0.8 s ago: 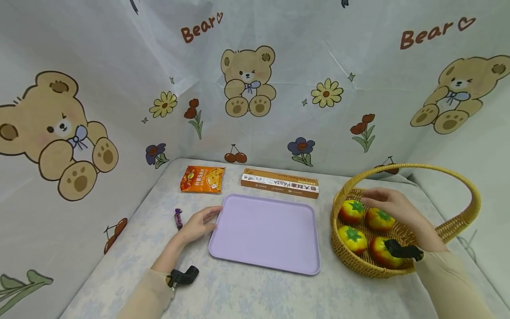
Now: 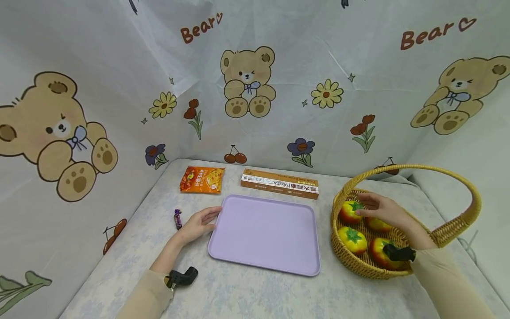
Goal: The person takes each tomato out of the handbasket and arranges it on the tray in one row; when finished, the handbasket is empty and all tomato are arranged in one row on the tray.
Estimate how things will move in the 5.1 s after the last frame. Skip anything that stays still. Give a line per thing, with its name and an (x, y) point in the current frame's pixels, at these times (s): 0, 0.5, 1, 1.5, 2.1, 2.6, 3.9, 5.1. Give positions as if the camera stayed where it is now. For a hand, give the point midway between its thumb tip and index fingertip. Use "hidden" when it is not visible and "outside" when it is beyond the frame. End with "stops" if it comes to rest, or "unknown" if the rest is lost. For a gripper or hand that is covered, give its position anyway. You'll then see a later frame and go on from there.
red and yellow tomato: (351, 212) (351, 212) (350, 213) (352, 212) (363, 208) (367, 214) (264, 213) (229, 219)
right hand: (362, 203) (359, 207) (354, 208) (356, 207) (368, 203) (373, 210) (267, 211) (231, 216)

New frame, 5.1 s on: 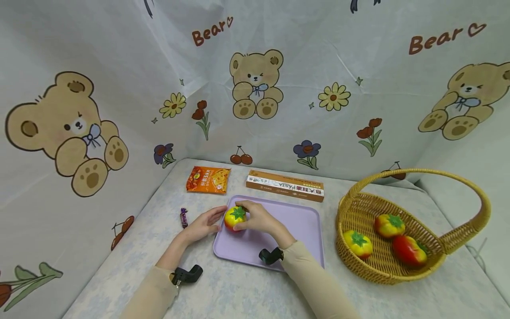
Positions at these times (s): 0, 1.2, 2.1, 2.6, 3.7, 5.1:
red and yellow tomato: (358, 245) (358, 245) (358, 245) (358, 245) (358, 243) (367, 222)
right hand: (237, 216) (246, 206) (343, 218) (381, 228) (364, 242) (376, 223)

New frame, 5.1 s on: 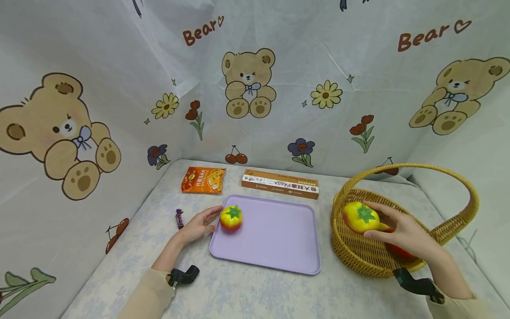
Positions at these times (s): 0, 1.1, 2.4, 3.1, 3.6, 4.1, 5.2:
red and yellow tomato: (360, 217) (278, 205) (256, 218) stops
right hand: (369, 218) (284, 206) (260, 218) (259, 220) (260, 217) (264, 207) (348, 201)

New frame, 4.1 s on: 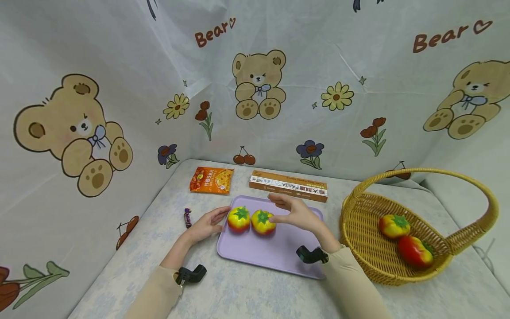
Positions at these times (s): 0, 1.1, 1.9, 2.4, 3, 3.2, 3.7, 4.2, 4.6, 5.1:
red and yellow tomato: (394, 226) (394, 226) (394, 226) (394, 226) (394, 227) (391, 228) (390, 227) (388, 225) (387, 218) (388, 216)
right hand: (273, 208) (359, 205) (398, 200) (407, 205) (402, 214) (399, 215) (397, 218) (395, 222) (395, 214) (395, 213)

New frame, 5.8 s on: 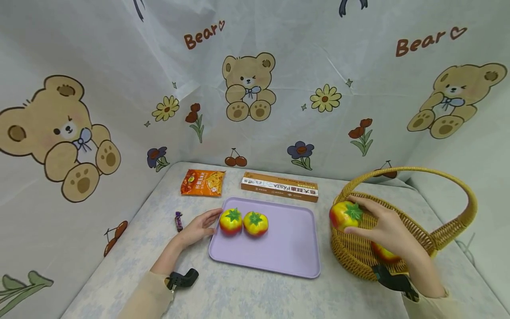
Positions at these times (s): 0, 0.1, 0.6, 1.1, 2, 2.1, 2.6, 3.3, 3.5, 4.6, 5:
red and yellow tomato: (346, 216) (335, 215) (297, 217) (285, 222) (280, 229) stops
right hand: (351, 214) (340, 213) (301, 215) (288, 221) (282, 228) (281, 228) (282, 227) (285, 220) (296, 215) (385, 223) (392, 229)

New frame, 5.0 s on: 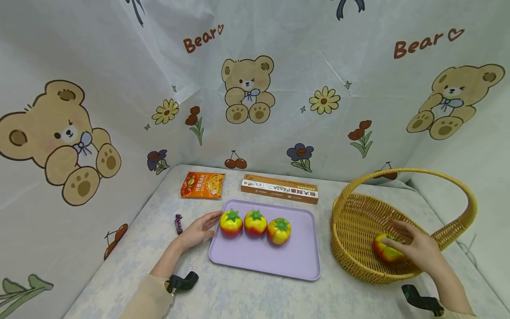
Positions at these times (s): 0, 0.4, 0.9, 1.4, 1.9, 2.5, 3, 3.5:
red and yellow tomato: (389, 248) (389, 248) (388, 247) (387, 242) (379, 231) (349, 225) (319, 219) hidden
right hand: (392, 231) (393, 235) (391, 243) (390, 240) (385, 230) (353, 224) (322, 220) unknown

